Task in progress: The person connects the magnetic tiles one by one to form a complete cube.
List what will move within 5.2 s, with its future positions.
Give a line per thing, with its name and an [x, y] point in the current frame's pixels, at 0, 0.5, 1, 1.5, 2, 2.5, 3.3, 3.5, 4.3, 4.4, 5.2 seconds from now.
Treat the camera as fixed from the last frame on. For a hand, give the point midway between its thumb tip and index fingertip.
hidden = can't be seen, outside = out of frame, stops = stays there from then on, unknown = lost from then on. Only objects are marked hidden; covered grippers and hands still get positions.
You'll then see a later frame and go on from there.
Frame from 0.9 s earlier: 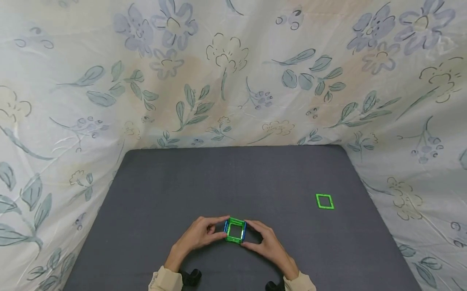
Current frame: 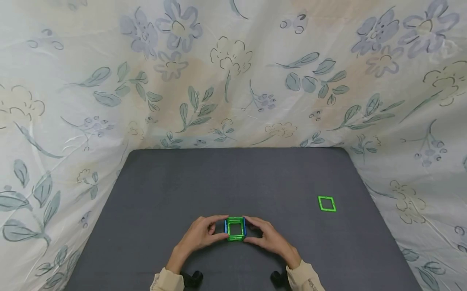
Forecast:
green square magnetic tile: [327, 204] [327, 204] [327, 204] [327, 204] [326, 204] [326, 205] [326, 211] [316, 207] [265, 210] [262, 212] [236, 220]
right hand: [244, 229] [245, 229] [270, 219] [310, 207] [325, 210] [327, 211] [325, 214] [315, 209] [264, 213] [260, 214] [235, 224]

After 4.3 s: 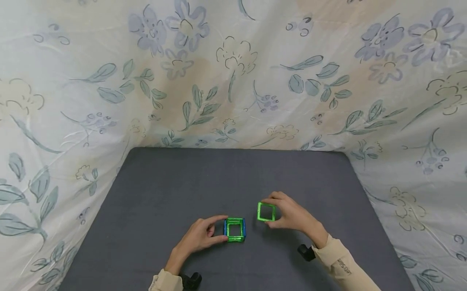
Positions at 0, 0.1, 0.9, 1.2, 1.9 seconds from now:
green square magnetic tile: [266, 212] [263, 213] [237, 221] [235, 224] [233, 227]
right hand: [264, 214] [260, 215] [235, 224] [232, 227] [230, 229]

